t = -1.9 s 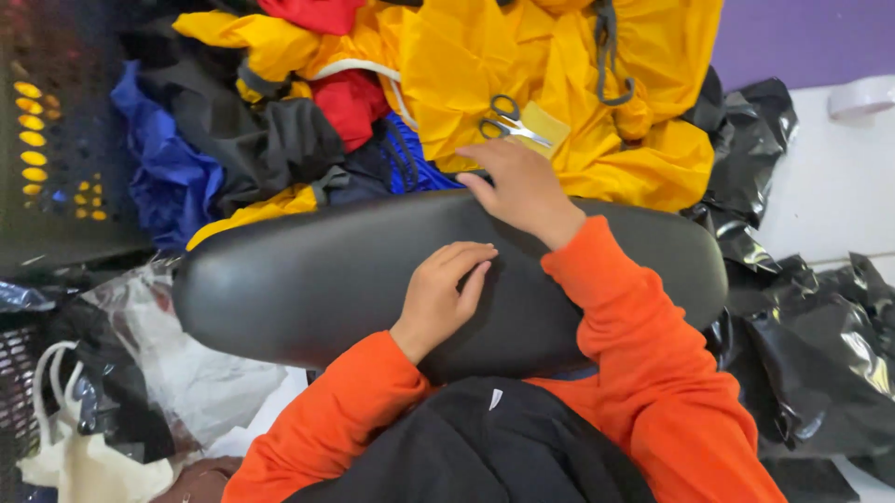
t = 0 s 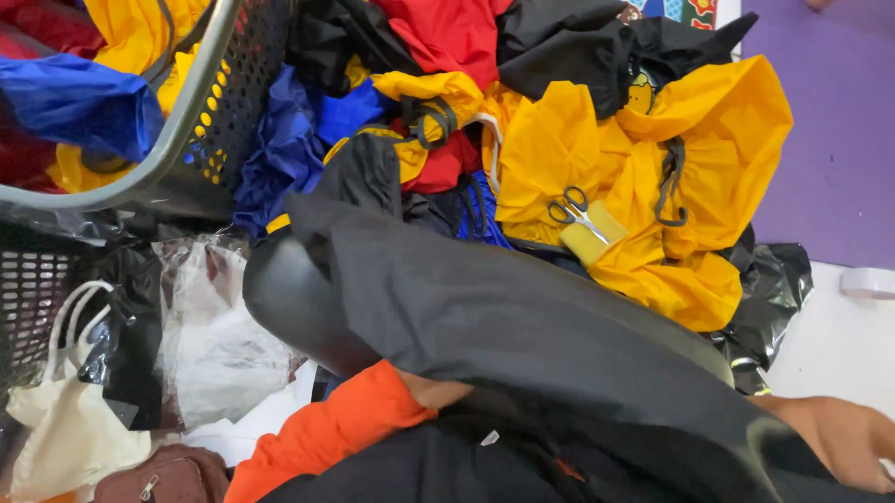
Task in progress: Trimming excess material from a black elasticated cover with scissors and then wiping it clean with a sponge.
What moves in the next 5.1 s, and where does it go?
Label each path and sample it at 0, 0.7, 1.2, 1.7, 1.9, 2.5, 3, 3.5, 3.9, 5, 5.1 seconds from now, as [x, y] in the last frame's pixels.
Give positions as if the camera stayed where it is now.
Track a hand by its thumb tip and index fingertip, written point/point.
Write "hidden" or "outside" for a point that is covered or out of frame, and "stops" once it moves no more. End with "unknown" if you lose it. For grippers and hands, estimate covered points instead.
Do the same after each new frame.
black elasticated cover: [517, 321] [526, 262] [488, 201] [479, 199] [484, 203] [453, 203] [476, 188] [472, 185] [461, 189] [480, 201] [481, 202]
small black-handled scissors: [579, 215] [579, 215] [579, 215] [579, 215] [579, 215] [579, 215] [577, 224] [654, 232] [604, 249] [725, 264] [678, 270]
left hand: [525, 387]/[541, 379] [542, 222]/[515, 235] [527, 171]/[486, 194] [491, 152]/[464, 188] [481, 148]/[465, 163] [535, 209]/[523, 198] [557, 234]/[572, 181] [550, 235]/[574, 187] [557, 217]/[574, 197] [557, 222]/[552, 240] [565, 238]/[568, 250]

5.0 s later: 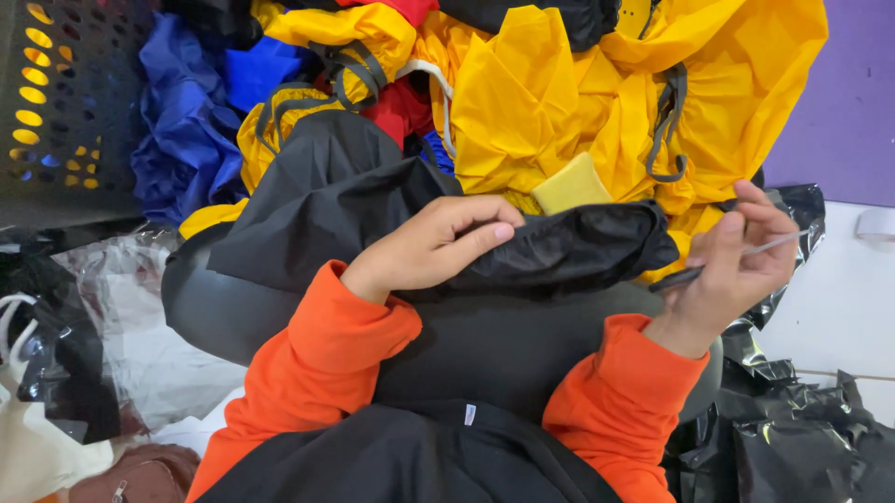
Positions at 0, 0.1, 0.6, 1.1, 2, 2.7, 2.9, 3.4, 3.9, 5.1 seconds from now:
black elasticated cover: [406, 210] [407, 211] [419, 216] [439, 229] [484, 227] [497, 226] [498, 226] [502, 225] [509, 227] [508, 189]
small black-handled scissors: [727, 260] [666, 277] [723, 264] [744, 269] [815, 266] [814, 264] [813, 261] [798, 258] [794, 259] [586, 307]
left hand: [510, 227]/[508, 245] [522, 245]/[529, 255] [504, 259]/[495, 258] [493, 264]/[499, 269] [479, 235]/[492, 223] [480, 254]/[504, 252] [478, 261]/[501, 261] [471, 254]/[476, 257] [468, 239]/[505, 233] [516, 271]/[541, 158]
right hand: [725, 212]/[731, 215] [636, 240]/[654, 212] [695, 245]/[683, 260] [717, 250]/[703, 268] [809, 238]/[772, 267] [806, 238]/[769, 269] [802, 232]/[767, 264] [791, 220]/[752, 242] [786, 213]/[755, 250] [507, 244]/[530, 222]

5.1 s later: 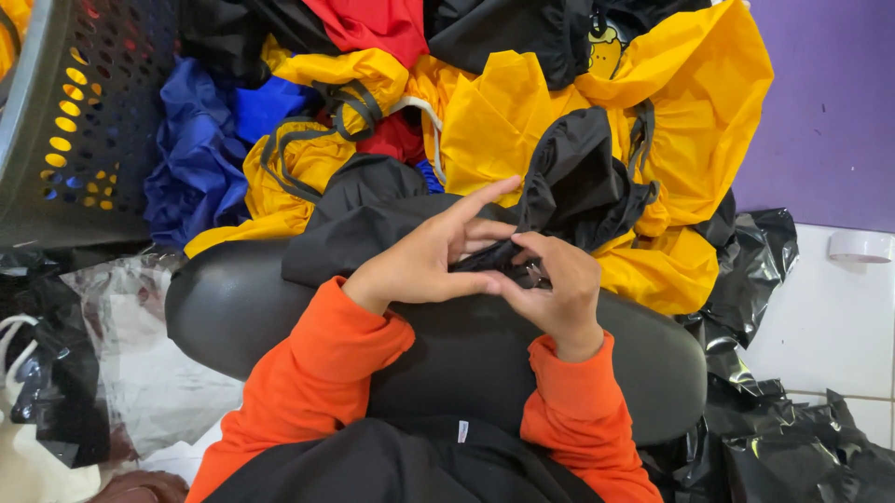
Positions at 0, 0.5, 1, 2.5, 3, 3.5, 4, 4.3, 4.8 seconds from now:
black elasticated cover: [489, 207] [488, 222] [494, 234] [505, 205] [500, 232] [498, 241] [528, 223] [524, 223] [538, 240]
small black-handled scissors: [536, 275] [579, 274] [573, 270] [649, 317] [647, 312] [654, 319] [678, 305] [625, 313] [644, 308]
left hand: [498, 281]/[517, 178] [496, 275]/[517, 239] [483, 266]/[512, 278] [425, 246]/[430, 261] [415, 197]/[432, 237] [421, 211]/[435, 246] [453, 250]/[464, 255] [476, 254]/[515, 258] [442, 248]/[465, 234]
right hand: [491, 258]/[511, 237] [537, 255]/[535, 260] [545, 260]/[519, 274] [617, 337]/[605, 276] [633, 275]/[610, 299] [646, 286]/[618, 315] [710, 253]/[669, 257] [643, 283]/[621, 254] [637, 279]/[634, 291]

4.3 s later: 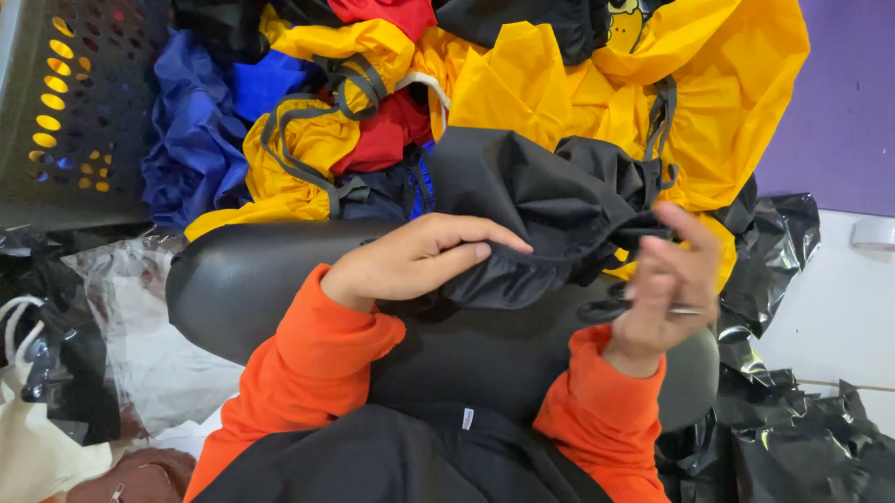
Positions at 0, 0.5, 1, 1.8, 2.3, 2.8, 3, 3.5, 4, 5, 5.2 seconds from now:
black elasticated cover: [538, 212] [552, 230] [544, 249] [536, 191] [543, 191] [538, 221] [531, 223] [526, 224] [535, 213] [524, 159] [523, 159]
small black-handled scissors: [643, 309] [662, 303] [677, 299] [585, 299] [655, 332] [677, 314] [669, 302] [667, 303] [655, 282] [514, 274] [523, 270]
left hand: [487, 245]/[528, 249] [450, 237]/[476, 223] [455, 254]/[452, 229] [524, 291]/[547, 264] [454, 218]/[476, 217] [463, 269]/[464, 282] [452, 254]/[457, 266] [449, 249]/[464, 263] [458, 240]/[472, 208] [499, 236]/[507, 170] [502, 238]/[501, 185]
right hand: [665, 278]/[641, 246] [657, 273]/[652, 284] [678, 253]/[669, 280] [532, 296]/[547, 258] [649, 316]/[635, 309] [717, 288]/[686, 300] [694, 265]/[668, 281] [690, 261]/[665, 280] [688, 237]/[672, 227] [474, 260]/[480, 252] [490, 246]/[492, 248]

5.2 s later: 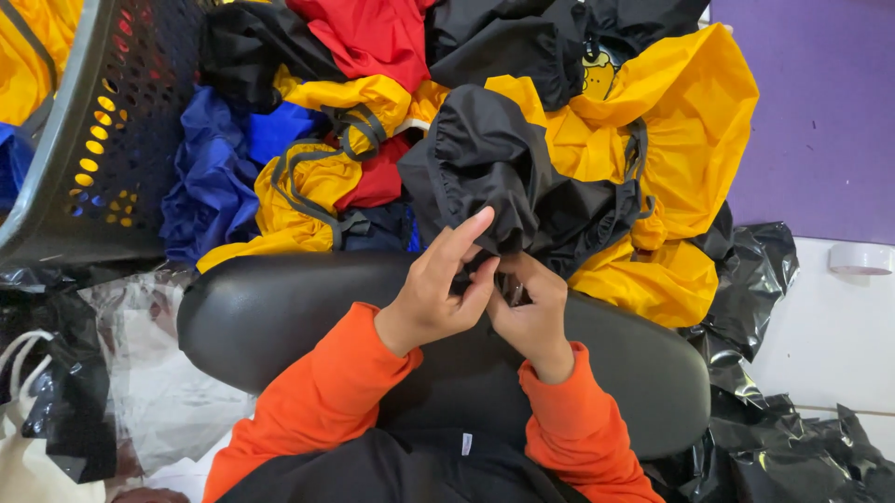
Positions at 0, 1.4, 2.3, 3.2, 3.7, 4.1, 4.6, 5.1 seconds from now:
black elasticated cover: [506, 189] [502, 177] [491, 193] [428, 351] [393, 302] [383, 322] [393, 317] [393, 358]
small black-handled scissors: [512, 289] [548, 292] [552, 320] [476, 457] [511, 407] [499, 382] [518, 409] outside
left hand: [491, 259]/[487, 209] [471, 214]/[474, 271] [489, 270]/[497, 219] [385, 400]/[352, 355] [321, 350]/[345, 321] [315, 359]/[326, 318] [377, 352]/[398, 332] [365, 409]/[401, 436]
right hand: [481, 268]/[483, 269] [538, 250]/[536, 257] [531, 275]/[538, 294] [452, 442]/[444, 443] [480, 402]/[523, 396] [500, 398]/[503, 397] [530, 447]/[540, 401] outside

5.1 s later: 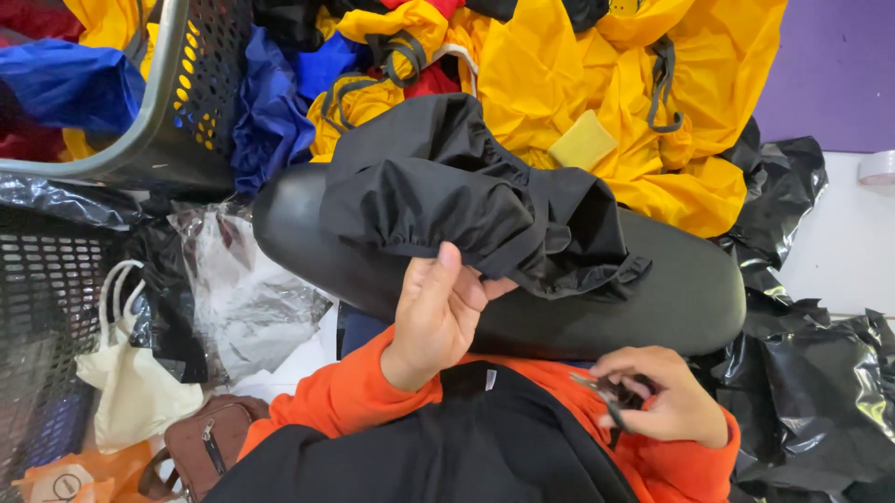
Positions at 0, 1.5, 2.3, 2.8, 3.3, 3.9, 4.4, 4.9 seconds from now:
black elasticated cover: [468, 207] [476, 218] [475, 220] [477, 220] [476, 219] [479, 222] [474, 219] [472, 211]
small black-handled scissors: [611, 398] [580, 346] [557, 346] [544, 322] [545, 320] [541, 315] [558, 311] [573, 317]
left hand: [447, 252]/[478, 270] [489, 293]/[502, 268] [493, 309]/[490, 252] [509, 314]/[519, 290] [509, 309]/[532, 300] [509, 306]/[527, 319] [506, 303]/[499, 335] [489, 291]/[500, 269]
right hand: [610, 406]/[591, 371] [543, 360]/[553, 299] [536, 365]/[549, 323] [552, 323]/[553, 292] [550, 324]/[554, 290] [551, 308]/[552, 286] [565, 307]/[564, 285] [543, 316]/[576, 291]

